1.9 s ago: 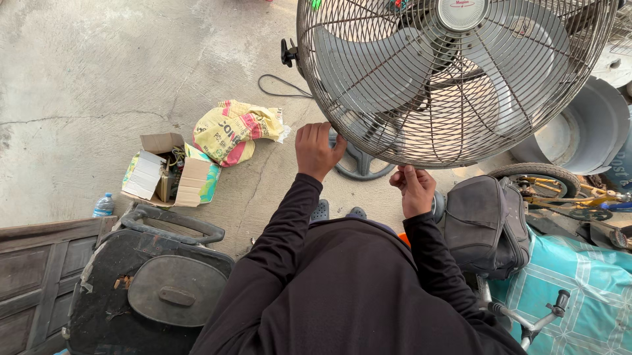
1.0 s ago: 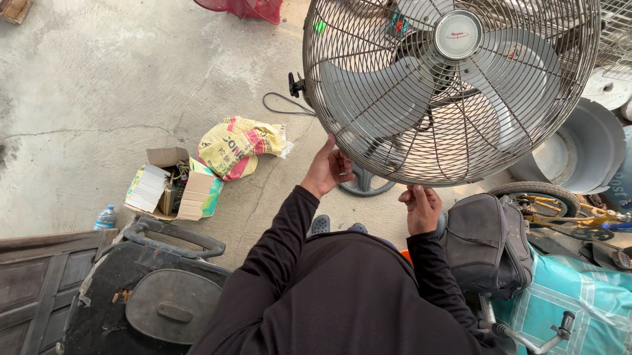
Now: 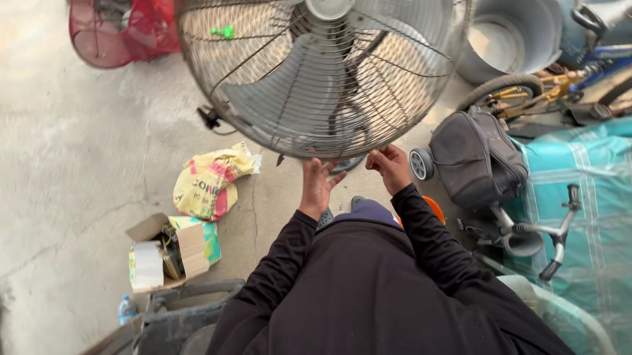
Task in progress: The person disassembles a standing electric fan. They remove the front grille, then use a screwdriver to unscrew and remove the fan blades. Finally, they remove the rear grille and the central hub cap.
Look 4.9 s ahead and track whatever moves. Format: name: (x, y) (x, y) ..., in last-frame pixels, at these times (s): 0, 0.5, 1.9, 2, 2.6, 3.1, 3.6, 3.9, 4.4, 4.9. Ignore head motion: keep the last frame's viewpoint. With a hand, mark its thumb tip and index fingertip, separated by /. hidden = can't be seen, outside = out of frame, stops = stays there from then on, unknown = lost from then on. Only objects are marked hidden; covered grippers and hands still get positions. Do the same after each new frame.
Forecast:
round wire front fan grille: (326, 35) (306, 26) (312, 30) (313, 33) (316, 17) (307, 11) (300, 12) (295, 28) (293, 34) (284, 51)
standing electric fan with grey blades: (331, 61) (323, 51) (333, 47) (333, 50) (333, 37) (328, 37) (323, 39) (318, 43) (309, 34) (300, 44)
left hand: (316, 163)/(316, 148) (336, 146)/(331, 133) (339, 143)/(352, 125) (347, 144)/(357, 127) (351, 124)/(354, 117) (345, 128)/(349, 122) (313, 140)/(315, 127) (310, 145)/(307, 136) (310, 145)/(318, 135) (308, 163)/(329, 139)
right hand: (374, 151)/(372, 153) (410, 114)/(413, 109) (422, 111)/(395, 114) (422, 107)/(388, 111) (412, 123)/(398, 110) (455, 34)/(431, 34) (442, 8)/(434, 2) (439, 6)/(428, 15) (435, 22)/(424, 25) (439, 32)/(426, 38)

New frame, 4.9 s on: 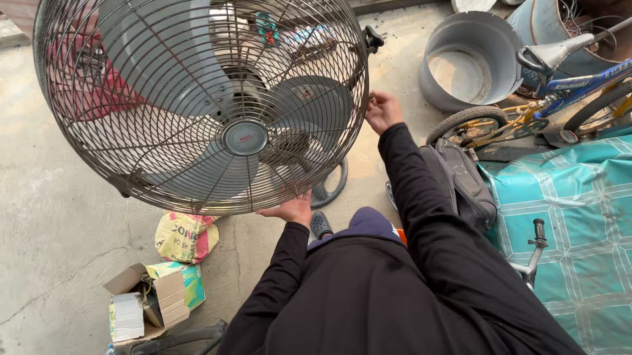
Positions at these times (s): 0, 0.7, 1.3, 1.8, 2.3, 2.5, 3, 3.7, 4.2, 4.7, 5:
round wire front fan grille: (225, 108) (218, 134) (227, 129) (238, 133) (244, 134) (243, 146) (242, 147) (269, 139) (286, 146) (291, 144) (296, 143)
standing electric fan with grey blades: (242, 101) (239, 110) (240, 104) (246, 106) (248, 120) (252, 127) (252, 126) (263, 129) (285, 124) (290, 123) (297, 120)
left hand: (257, 213)/(283, 184) (261, 221)/(260, 191) (265, 221)/(266, 191) (266, 222)/(261, 194) (261, 218)/(263, 199) (260, 218)/(262, 191) (261, 217)/(280, 190) (298, 148)/(229, 118) (324, 96)/(252, 21) (328, 99)/(259, 19) (322, 95)/(263, 17)
right hand: (377, 88)/(365, 94) (362, 95)/(351, 100) (363, 109)/(355, 103) (368, 117)/(354, 115) (395, 49)/(391, 44) (351, 35)/(333, 36) (327, 44)/(333, 34) (324, 26)/(329, 20) (338, 9)/(336, 24) (323, 10)/(316, 32) outside

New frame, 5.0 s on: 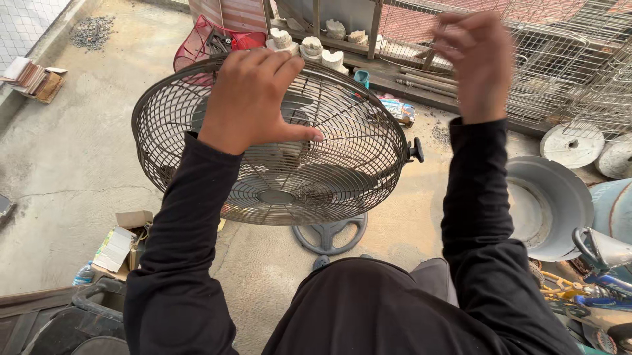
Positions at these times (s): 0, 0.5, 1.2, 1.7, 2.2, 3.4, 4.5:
round wire front fan grille: (276, 163) (273, 170) (286, 141) (283, 131) (305, 139) (296, 149) (277, 132)
standing electric fan with grey blades: (286, 146) (283, 150) (311, 126) (301, 116) (316, 118) (313, 126) (288, 107)
left hand: (318, 137)/(296, 60) (327, 142)/(297, 64) (152, 146)/(157, 141) (179, 141)/(181, 130) (173, 148)/(164, 129) (172, 156)/(165, 147) (137, 107)/(149, 44)
right hand: (482, 26)/(454, 29) (365, 92)/(352, 71) (389, 92)/(395, 58) (349, 218)/(334, 214) (288, 209)/(258, 197) (285, 214)/(276, 184) (295, 214)/(292, 188)

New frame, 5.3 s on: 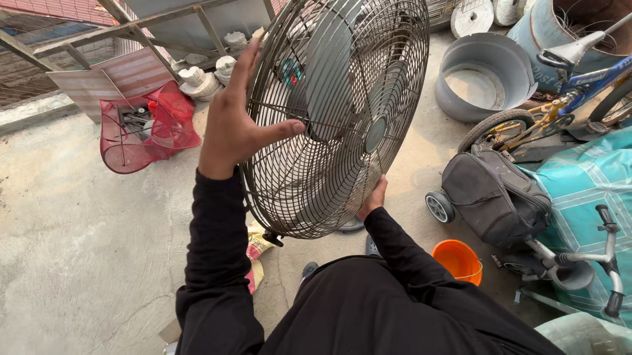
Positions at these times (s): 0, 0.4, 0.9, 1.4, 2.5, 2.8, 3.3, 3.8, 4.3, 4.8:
round wire front fan grille: (346, 120) (346, 122) (348, 112) (356, 121) (444, 211) (425, 264) (416, 266) (473, 263) (468, 264) (463, 267)
left hand: (304, 130)/(256, 41) (309, 128)/(267, 58) (313, 127)/(260, 73) (323, 155)/(266, 82) (349, 223)/(335, 240) (350, 269)/(336, 281) (342, 258)/(336, 248) (456, 268)/(445, 254) (449, 266)/(447, 252) (441, 266)/(454, 248)
right hand: (383, 175)/(358, 170) (384, 178)/(359, 176) (402, 156)/(383, 154) (407, 157)/(386, 155) (468, 215)/(455, 213) (556, 218)/(549, 203) (462, 221)/(476, 236) (472, 229)/(487, 242) (465, 234)/(482, 251) (468, 244)/(478, 256)

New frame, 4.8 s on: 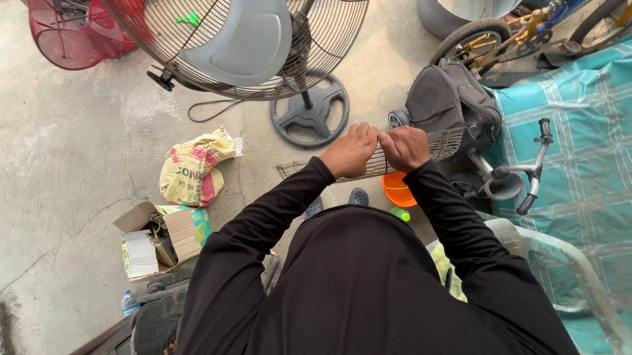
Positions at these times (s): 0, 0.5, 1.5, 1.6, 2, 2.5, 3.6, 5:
round wire front fan grille: (375, 158) (373, 161) (463, 75) (473, 56) outside outside outside outside
left hand: (357, 157)/(370, 139) (341, 159)/(330, 148) (424, 82)/(418, 66) (438, 70)/(431, 57) (459, 37)/(452, 28) outside outside outside
right hand: (381, 134)/(393, 149) (375, 142)/(402, 152) (539, 42)/(526, 78) (553, 22)/(537, 59) outside outside outside outside

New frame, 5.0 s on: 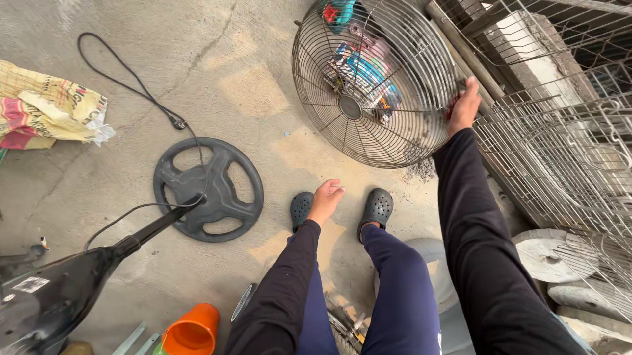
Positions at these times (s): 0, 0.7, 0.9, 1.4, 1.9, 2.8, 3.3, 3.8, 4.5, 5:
round wire front fan grille: (373, 84) (394, 77) (381, 74) (314, 322) (314, 322) (314, 322) (314, 322) (314, 322) hidden hidden
left hand: (346, 188)/(341, 179) (341, 181)/(340, 172) (342, 178)/(340, 169) (348, 190)/(350, 176) outside/(366, 342) outside outside outside outside outside
right hand: (474, 73)/(463, 97) (492, 32)/(489, 30) (476, 37)/(476, 32) (371, 185)/(365, 169) (373, 305)/(350, 265) outside outside outside outside outside

